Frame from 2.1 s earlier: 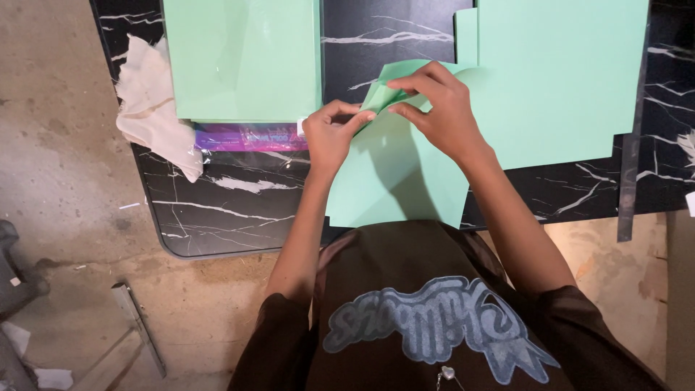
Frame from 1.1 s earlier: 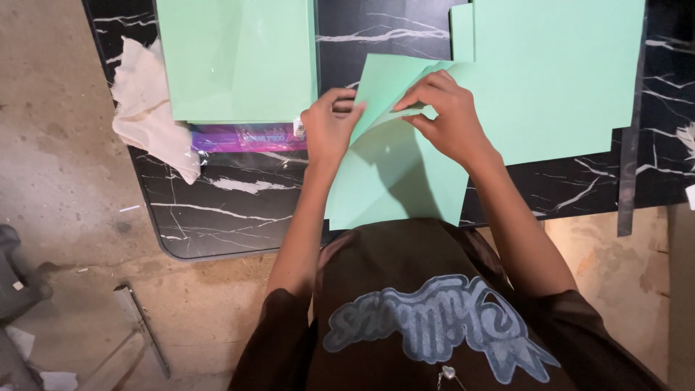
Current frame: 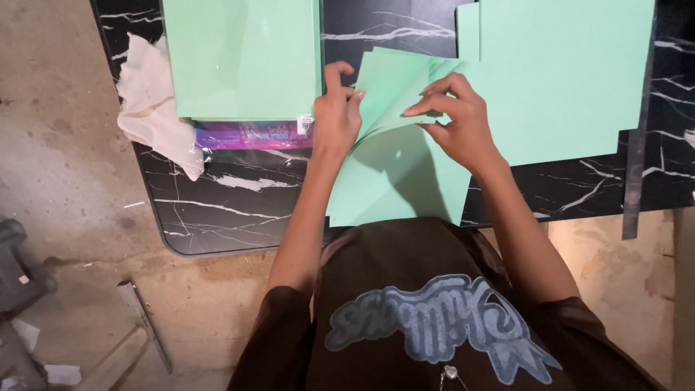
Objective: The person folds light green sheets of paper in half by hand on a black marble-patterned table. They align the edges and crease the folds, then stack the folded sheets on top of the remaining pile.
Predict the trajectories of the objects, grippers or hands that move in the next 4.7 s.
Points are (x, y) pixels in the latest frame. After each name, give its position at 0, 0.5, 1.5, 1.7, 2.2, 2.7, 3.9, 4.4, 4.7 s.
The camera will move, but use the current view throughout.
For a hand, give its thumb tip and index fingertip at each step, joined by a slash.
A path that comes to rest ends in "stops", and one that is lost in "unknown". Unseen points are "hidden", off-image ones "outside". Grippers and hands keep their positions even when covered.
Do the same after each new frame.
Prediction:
left hand: (361, 92)/(347, 67) (364, 103)/(356, 77) (355, 102)/(346, 66) (350, 107)/(345, 61) (381, 113)/(368, 92) (365, 113)/(366, 78) (356, 114)/(359, 100) (367, 98)/(357, 97) (361, 100)/(356, 96)
right hand: (418, 124)/(407, 108) (399, 109)/(393, 104) (400, 118)/(390, 97) (394, 109)/(387, 79) (412, 122)/(410, 115) (396, 109)/(391, 76) (377, 104)/(375, 73) (407, 120)/(415, 107) (393, 110)/(402, 99)

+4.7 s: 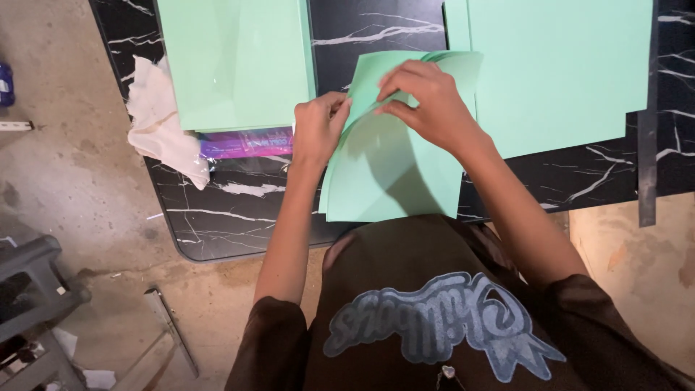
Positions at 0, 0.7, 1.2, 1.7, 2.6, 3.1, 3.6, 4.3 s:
bundle of light green paper sheets: (401, 140) (394, 143) (393, 145) (390, 146) stops
left hand: (351, 102)/(347, 98) (356, 96)/(348, 96) (349, 112)/(343, 90) (352, 119)/(345, 92) (353, 121)/(361, 98) (359, 107)/(353, 96) (352, 115)/(350, 74) (359, 113)/(362, 99)
right hand: (379, 111)/(387, 98) (399, 124)/(395, 121) (391, 111)/(388, 107) (372, 107)/(375, 88) (385, 110)/(388, 100) (396, 121)/(391, 110) (414, 117)/(393, 107) (416, 120)/(391, 113)

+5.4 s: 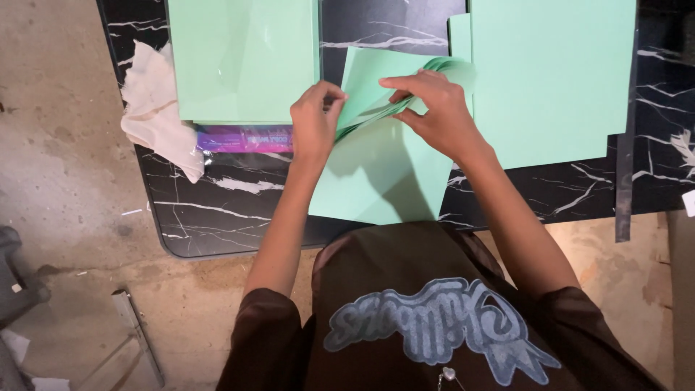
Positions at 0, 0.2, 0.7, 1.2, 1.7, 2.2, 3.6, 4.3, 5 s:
left hand: (347, 97)/(338, 85) (350, 100)/(335, 81) (340, 100)/(338, 72) (351, 109)/(352, 101) (349, 66)/(332, 53) (353, 85)/(336, 53) (364, 88)/(356, 74) (365, 86)/(340, 63) (360, 77)/(354, 71)
right hand: (392, 114)/(382, 83) (392, 114)/(380, 85) (401, 110)/(384, 94) (401, 106)/(384, 93) (407, 115)/(397, 102) (408, 116)/(398, 102) (394, 103)/(390, 89) (400, 118)/(386, 87) (396, 113)/(387, 93)

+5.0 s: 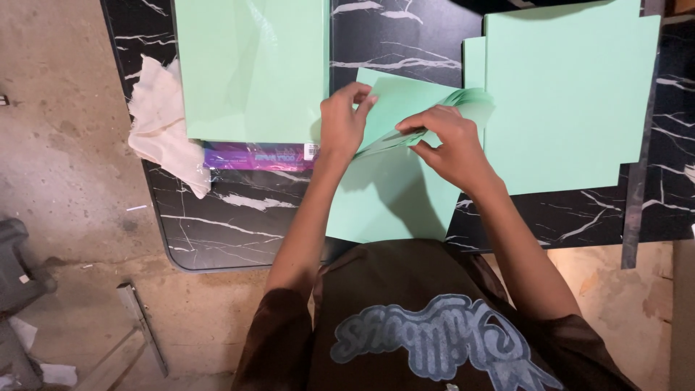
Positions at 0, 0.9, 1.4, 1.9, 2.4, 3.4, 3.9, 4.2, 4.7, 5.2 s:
bundle of light green paper sheets: (401, 162) (397, 162) (394, 163) (397, 161) (399, 159) (397, 163) (412, 171) (463, 179) (444, 213) (433, 216)
left hand: (373, 99)/(367, 92) (383, 122)/(383, 91) (379, 140)/(388, 109) (364, 98)/(350, 80) (367, 98)/(350, 78) (369, 86)/(357, 78) (369, 160)/(363, 139) (375, 218)/(370, 189) (354, 239)/(346, 216) (368, 232)/(354, 212)
right hand: (410, 145)/(401, 127) (405, 137)/(400, 123) (401, 145)/(404, 103) (419, 145)/(414, 135) (417, 145)/(414, 135) (413, 147)/(408, 133) (462, 144)/(544, 111) (492, 181)/(501, 162) (473, 215)/(498, 184) (473, 213)/(483, 190)

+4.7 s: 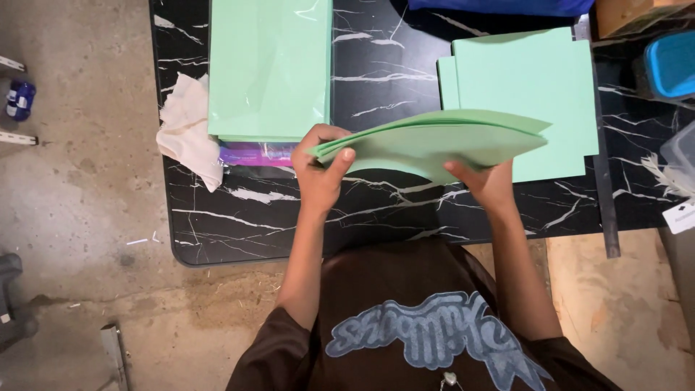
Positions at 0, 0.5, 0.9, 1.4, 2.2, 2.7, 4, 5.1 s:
bundle of light green paper sheets: (421, 146) (415, 155) (422, 133) (440, 152) (470, 141) (472, 143) (444, 115) (422, 117)
left hand: (352, 148)/(346, 141) (364, 157)/(352, 140) (367, 146)/(361, 130) (362, 145)/(361, 143) (401, 149)/(399, 120) (431, 213)/(423, 133) (394, 135)/(391, 124) (378, 166)/(372, 156)
right hand: (447, 160)/(463, 137) (447, 160)/(454, 147) (436, 152)/(440, 148) (539, 142)/(513, 136) (504, 133)/(500, 126) (502, 124)/(500, 127) (468, 136)/(474, 142) (450, 177)/(447, 176)

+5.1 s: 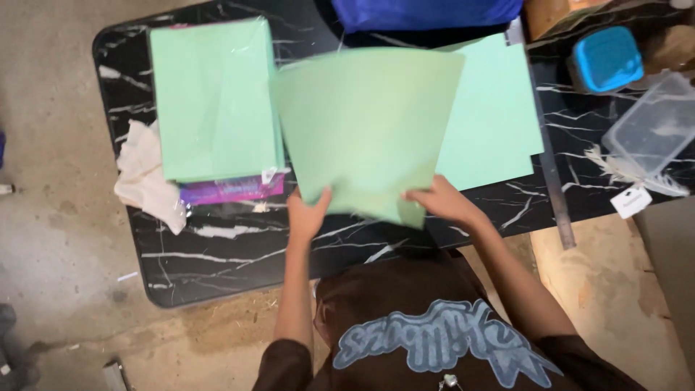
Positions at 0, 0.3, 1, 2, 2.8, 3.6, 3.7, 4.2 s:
bundle of light green paper sheets: (367, 136) (409, 164) (340, 171) (457, 116) (448, 132) (444, 120) (446, 117) (444, 123)
left hand: (328, 190)/(323, 180) (346, 205)/(346, 185) (289, 211)/(284, 201) (412, 157)/(399, 154) (403, 160)/(382, 153) (390, 110)/(371, 72) (398, 114)/(375, 74) (500, 177)/(499, 123)
right hand: (402, 191)/(403, 189) (461, 199)/(463, 174) (393, 174)/(381, 162) (502, 114)/(506, 101) (499, 123)/(509, 101) (489, 98)/(495, 43) (487, 96)/(489, 44) (481, 83)/(480, 60)

